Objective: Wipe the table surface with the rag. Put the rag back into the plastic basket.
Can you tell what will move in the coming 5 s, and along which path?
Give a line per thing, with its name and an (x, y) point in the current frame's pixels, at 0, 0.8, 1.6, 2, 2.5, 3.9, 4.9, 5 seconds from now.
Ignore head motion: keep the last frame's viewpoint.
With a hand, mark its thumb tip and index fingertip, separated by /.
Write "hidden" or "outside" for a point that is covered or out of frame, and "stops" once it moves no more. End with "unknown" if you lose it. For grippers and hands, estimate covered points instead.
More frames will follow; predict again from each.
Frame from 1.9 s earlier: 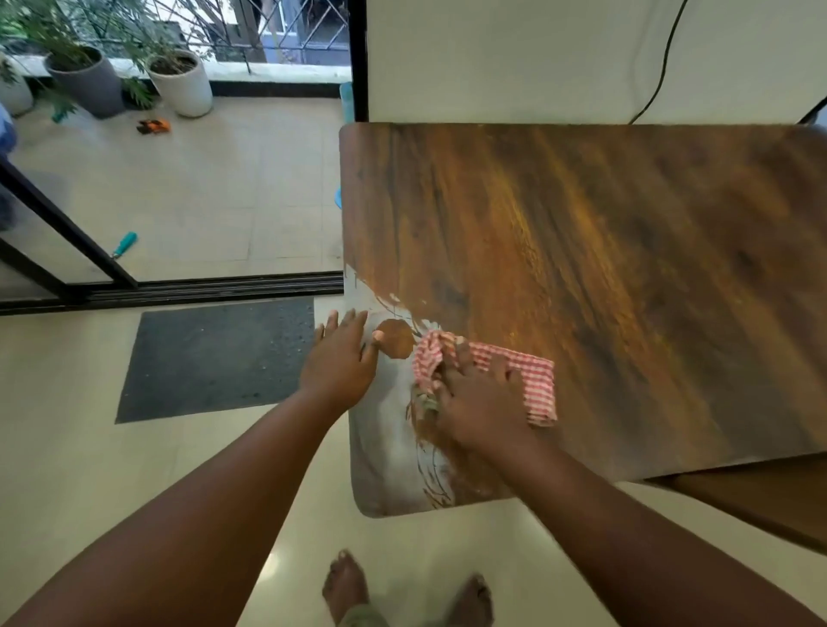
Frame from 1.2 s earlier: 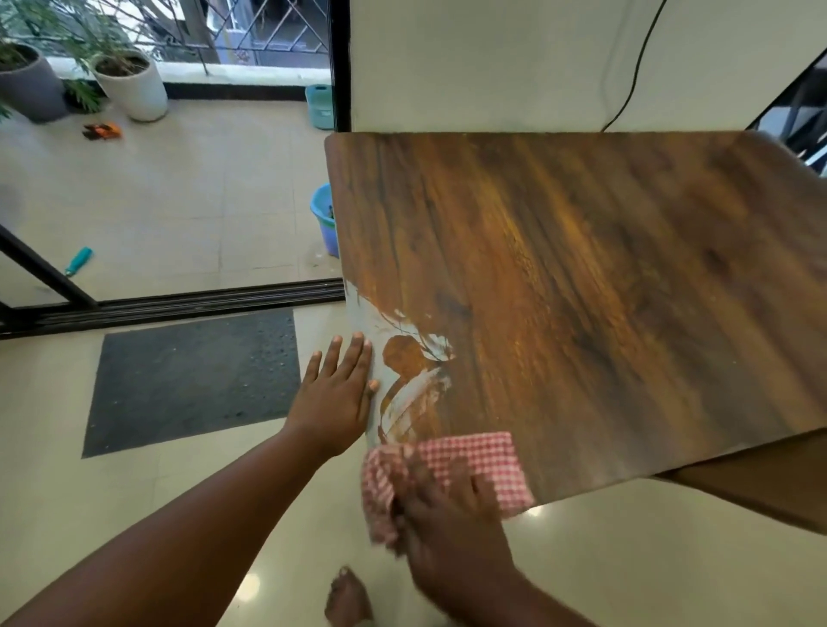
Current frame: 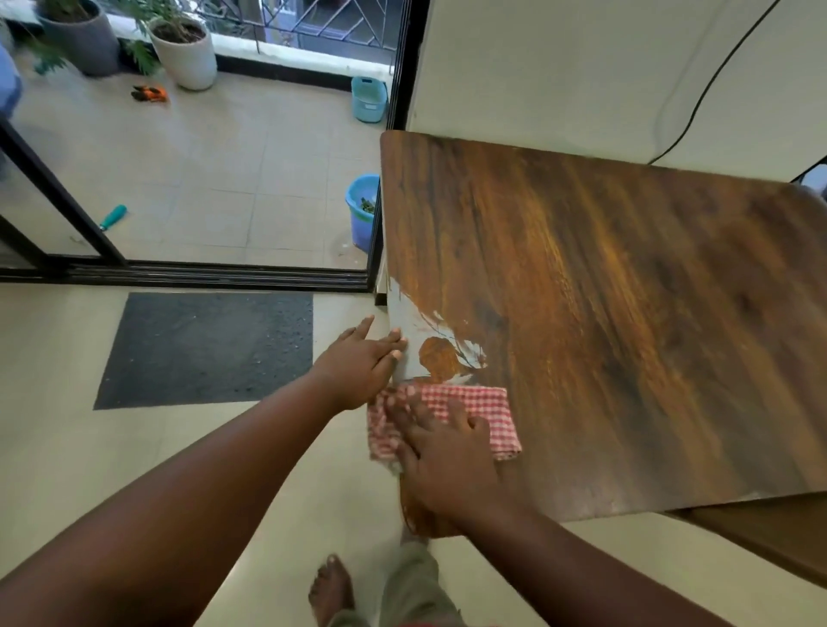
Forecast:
red and white checkered rag: (443, 421) (443, 393) (459, 319) (448, 313) (431, 297) (676, 494) (685, 623) outside
left hand: (397, 347)/(407, 331) (424, 348)/(386, 301) (451, 358)/(396, 316) (462, 368)/(400, 320) (465, 363)/(406, 312) (625, 546)/(649, 482) outside outside
right hand: (395, 436)/(389, 395) (401, 430)/(381, 406) (438, 352)/(413, 325) (424, 363)/(397, 332) (408, 327)/(388, 299) (661, 517)/(648, 453) outside/(702, 588) outside

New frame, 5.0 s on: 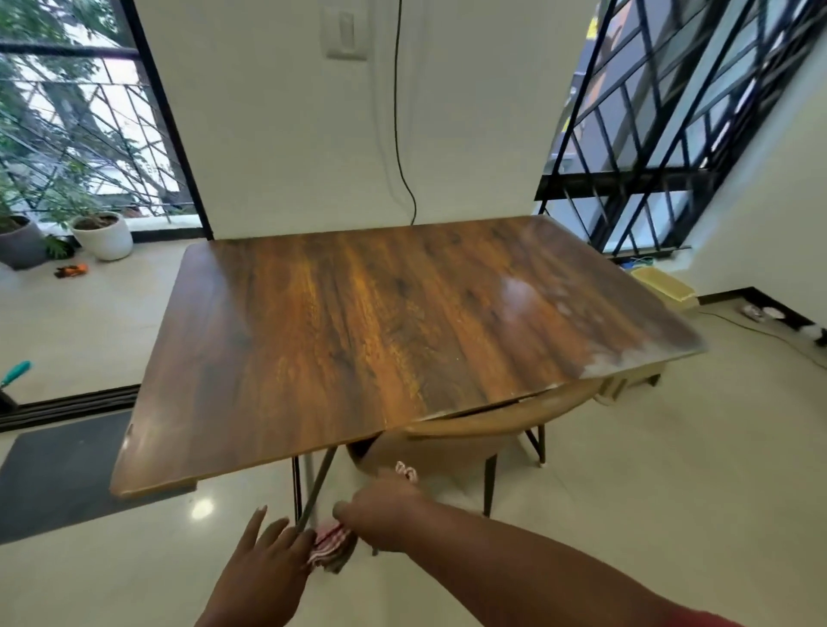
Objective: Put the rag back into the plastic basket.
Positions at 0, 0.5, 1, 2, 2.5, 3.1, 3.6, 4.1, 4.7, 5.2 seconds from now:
red and white checkered rag: (341, 537) outside outside outside (821, 479) (792, 384) (748, 298) (722, 254) (690, 256) (666, 273)
left hand: (294, 578)/(289, 570) (421, 616)/(431, 591) outside (800, 555)/(799, 548) (783, 464)/(772, 465) (775, 380)/(764, 387) (729, 293)/(730, 297) (710, 241)/(715, 246) (679, 252)/(677, 251) (660, 270)/(657, 264)
right hand: (362, 519)/(353, 504) (506, 623)/(481, 601) outside outside outside (823, 374)/(810, 370) (785, 300)/(770, 299) (747, 265)/(731, 264) (717, 268)/(698, 261) (684, 291)/(679, 286)

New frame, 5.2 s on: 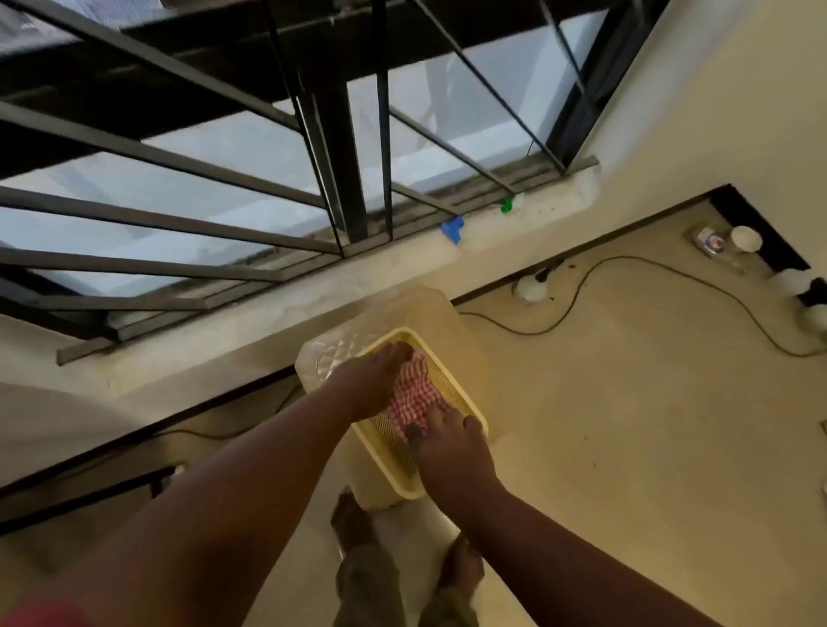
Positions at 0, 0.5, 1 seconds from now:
left hand: (400, 383)/(410, 345) (392, 380)/(401, 354) (379, 405)/(393, 360)
right hand: (428, 487)/(426, 455) (404, 461)/(401, 425) (399, 473)/(395, 422)

